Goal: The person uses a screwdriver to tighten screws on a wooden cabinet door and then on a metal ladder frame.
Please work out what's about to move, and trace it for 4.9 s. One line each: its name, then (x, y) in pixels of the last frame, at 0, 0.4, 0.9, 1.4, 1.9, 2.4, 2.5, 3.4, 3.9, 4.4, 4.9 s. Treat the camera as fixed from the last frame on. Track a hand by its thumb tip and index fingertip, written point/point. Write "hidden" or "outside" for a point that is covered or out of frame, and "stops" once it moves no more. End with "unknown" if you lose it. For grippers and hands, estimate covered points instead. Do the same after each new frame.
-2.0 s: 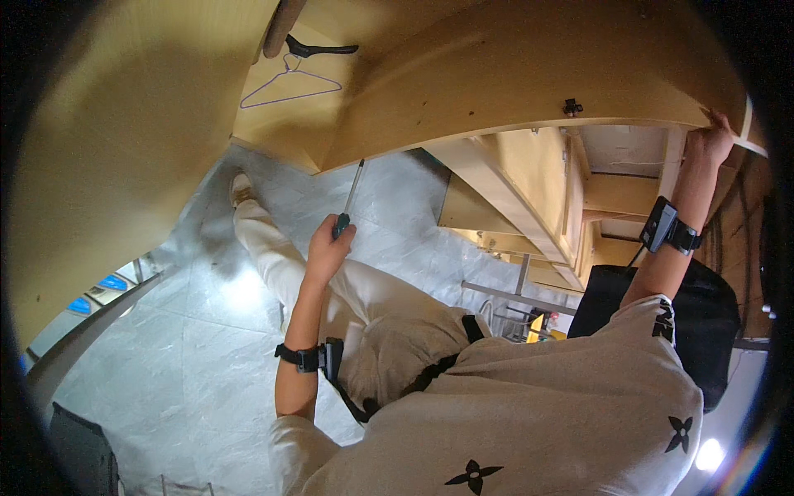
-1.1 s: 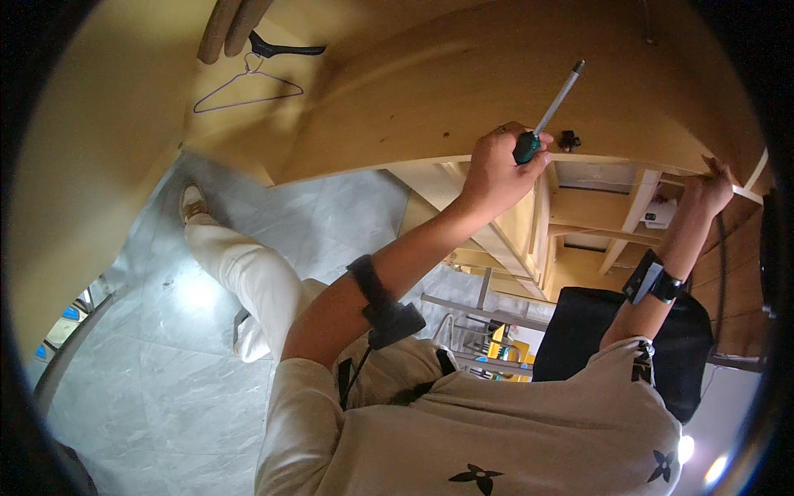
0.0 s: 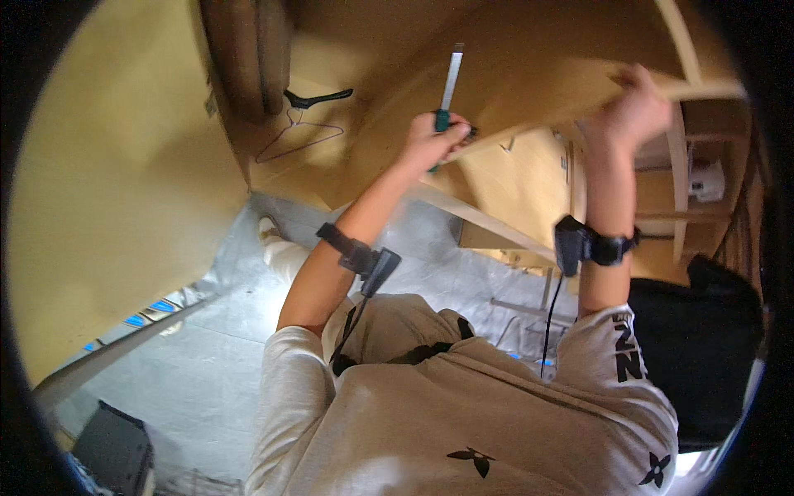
green-handled screwdriver: (444, 109) (419, 121) (394, 147) (373, 173) (349, 168) (440, 228) (437, 233) (433, 232) (454, 178) (445, 200) (374, 308)
small metal door catch: hidden hidden hidden hidden hidden (462, 167) (464, 169) (466, 169) (469, 163) (471, 200) (420, 252)
left hand: (472, 129)/(471, 131) (451, 134)/(444, 132) (406, 145)/(404, 148) (373, 141)/(368, 147) (363, 162)/(356, 174) (454, 236)/(448, 245) (452, 242)/(446, 251) (448, 241)/(443, 251) (471, 185)/(465, 186) (463, 195)/(460, 198) (401, 275)/(392, 274)
right hand: (637, 75)/(631, 78) (541, 114)/(570, 85) (494, 160)/(490, 156) (470, 138)/(470, 136) (473, 141)/(468, 137) (463, 171)/(465, 168) (468, 165)/(469, 163) (479, 142)/(475, 136) (473, 165)/(471, 160) (488, 191)/(483, 187) (441, 250)/(429, 243)

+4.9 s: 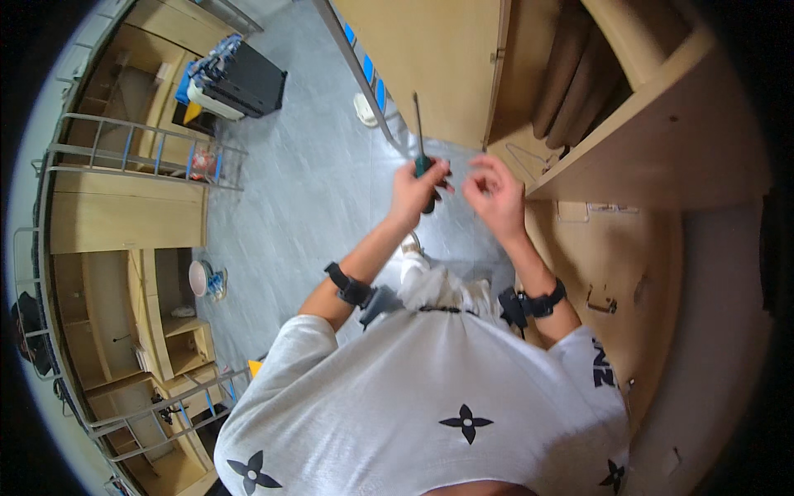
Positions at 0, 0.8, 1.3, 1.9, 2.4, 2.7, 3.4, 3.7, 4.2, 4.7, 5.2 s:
green-handled screwdriver: (422, 156) (324, 114) (319, 64) (317, 31) (315, 32) (316, 32) (314, 30) (317, 29) (320, 27) stops
small metal door catch: (471, 204) (348, 116) (342, 64) (335, 30) (330, 28) (331, 29) (329, 26) (334, 28) (338, 26) stops
left hand: (446, 164)/(446, 170) (339, 111)/(346, 117) (336, 61)/(338, 67) (331, 31)/(330, 35) (327, 32)/(328, 34) (328, 32)/(329, 34) (325, 29)/(326, 31) (328, 28)/(329, 29) (331, 28)/(333, 28) (334, 29)/(338, 30) (336, 28)/(341, 28)
right hand: (470, 180)/(471, 170) (353, 113)/(354, 112) (346, 62)/(348, 64) (337, 28)/(339, 32) (332, 26)/(334, 28) (332, 28)/(336, 28) (330, 23)/(332, 26) (337, 26)/(339, 29) (342, 23)/(344, 26) stops

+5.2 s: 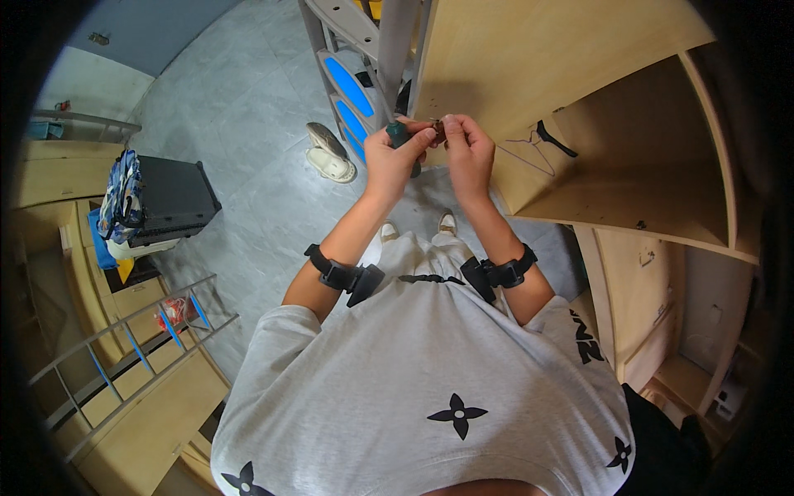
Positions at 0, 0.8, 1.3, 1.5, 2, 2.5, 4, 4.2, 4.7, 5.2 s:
green-handled screwdriver: (395, 126) (404, 125) (407, 113) (408, 120) (407, 120) (409, 123) (414, 128) (416, 129) (413, 122) (419, 141)
left hand: (431, 132)/(431, 128) (434, 130)/(434, 128) (420, 129)/(427, 127) (421, 135)/(425, 134) (422, 137)/(424, 136) (422, 138)/(425, 137) (426, 143)/(430, 142) (427, 142)/(431, 142) (424, 138)/(429, 142) (437, 152)/(434, 148)
right hand: (446, 120)/(442, 125) (448, 119)/(445, 119) (444, 119)/(447, 116) (444, 121)/(446, 120) (445, 123)/(447, 123) (444, 125)/(446, 125) (449, 131)/(447, 133) (448, 132)/(446, 135) (443, 124)/(437, 125) (414, 177)/(412, 156)

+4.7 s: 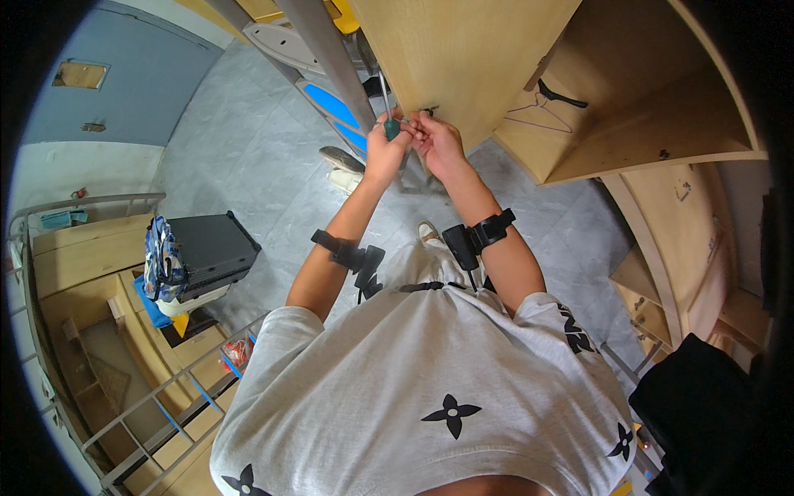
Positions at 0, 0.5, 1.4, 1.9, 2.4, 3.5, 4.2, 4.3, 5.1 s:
green-handled screwdriver: (391, 122) (402, 138) (454, 168) (456, 168) (445, 154) (434, 151) stops
small metal door catch: (428, 112) (412, 103) stops
left hand: (406, 133)/(413, 135) (421, 142)/(418, 140) (436, 134)/(448, 134) (438, 134)/(450, 136) (423, 123)/(439, 124) (408, 106)/(426, 101) (408, 103)/(423, 102) (410, 104)/(424, 103) (425, 116)/(434, 116)
right hand: (421, 114)/(416, 116) (407, 174)/(402, 154) (465, 200)/(471, 185) (466, 200)/(472, 187) (456, 190)/(465, 173) (440, 185)/(450, 175) (442, 179)/(456, 166) (444, 178)/(458, 164) (439, 168)/(452, 150)

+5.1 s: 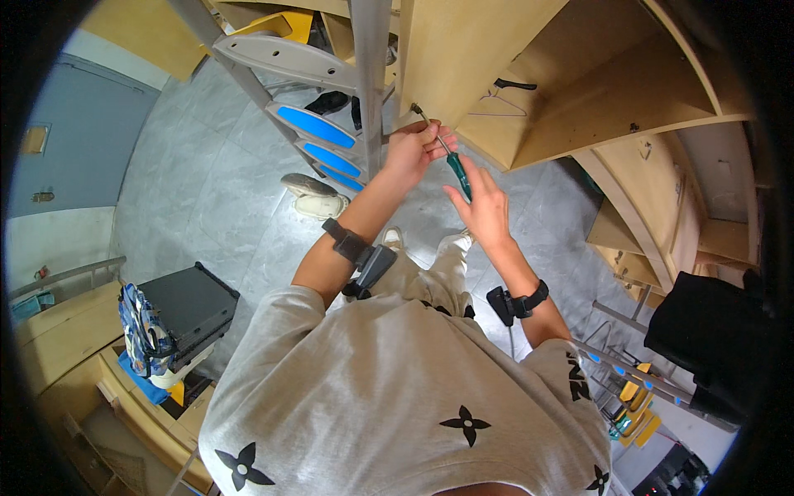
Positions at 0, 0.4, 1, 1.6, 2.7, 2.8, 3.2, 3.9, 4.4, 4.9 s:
green-handled screwdriver: (450, 154) (452, 151) (448, 153) (452, 152) (449, 155) (443, 156) (452, 151) (438, 146) (501, 187) (562, 266)
left hand: (434, 125)/(440, 124) (430, 117)/(437, 118) (430, 115)/(436, 116) (438, 122)/(446, 120) (434, 121)/(441, 122) (434, 123)/(440, 124) (436, 118)/(443, 118) (424, 116)/(427, 118) (517, 163)/(517, 164) (580, 157)/(579, 156)
right hand: (461, 176)/(469, 156) (467, 170)/(455, 164) (468, 171)/(461, 164) (475, 187)/(475, 177) (479, 190)/(467, 181) (471, 195)/(462, 187) (487, 183)/(481, 180) (484, 169)/(468, 185) (491, 214)/(491, 218) (547, 275)/(543, 276)

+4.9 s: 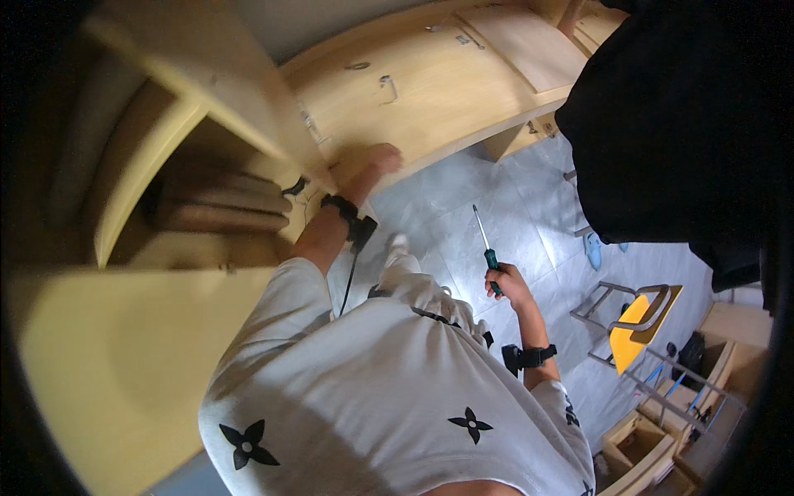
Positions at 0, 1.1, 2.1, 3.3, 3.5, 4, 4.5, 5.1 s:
green-handled screwdriver: (489, 250) (490, 247) (551, 249) (514, 344) (514, 370) (454, 305) (333, 335) (331, 332)
small screw: hidden (363, 115) (566, 220) (519, 381) (506, 409) (401, 329) (290, 341) (293, 336)
left hand: (398, 157)/(398, 154) (360, 118)/(358, 113) (564, 218)/(565, 222) (519, 380)/(512, 381) (506, 417)/(499, 414) (400, 336)/(397, 327) (287, 345)/(284, 337) (288, 341)/(286, 332)
right hand: (487, 275)/(486, 278) (487, 270)/(487, 276) (538, 271)/(534, 274) (510, 315)/(507, 311) (520, 348)/(518, 342) (480, 299)/(482, 295) (355, 333)/(362, 332) (351, 331)/(358, 330)

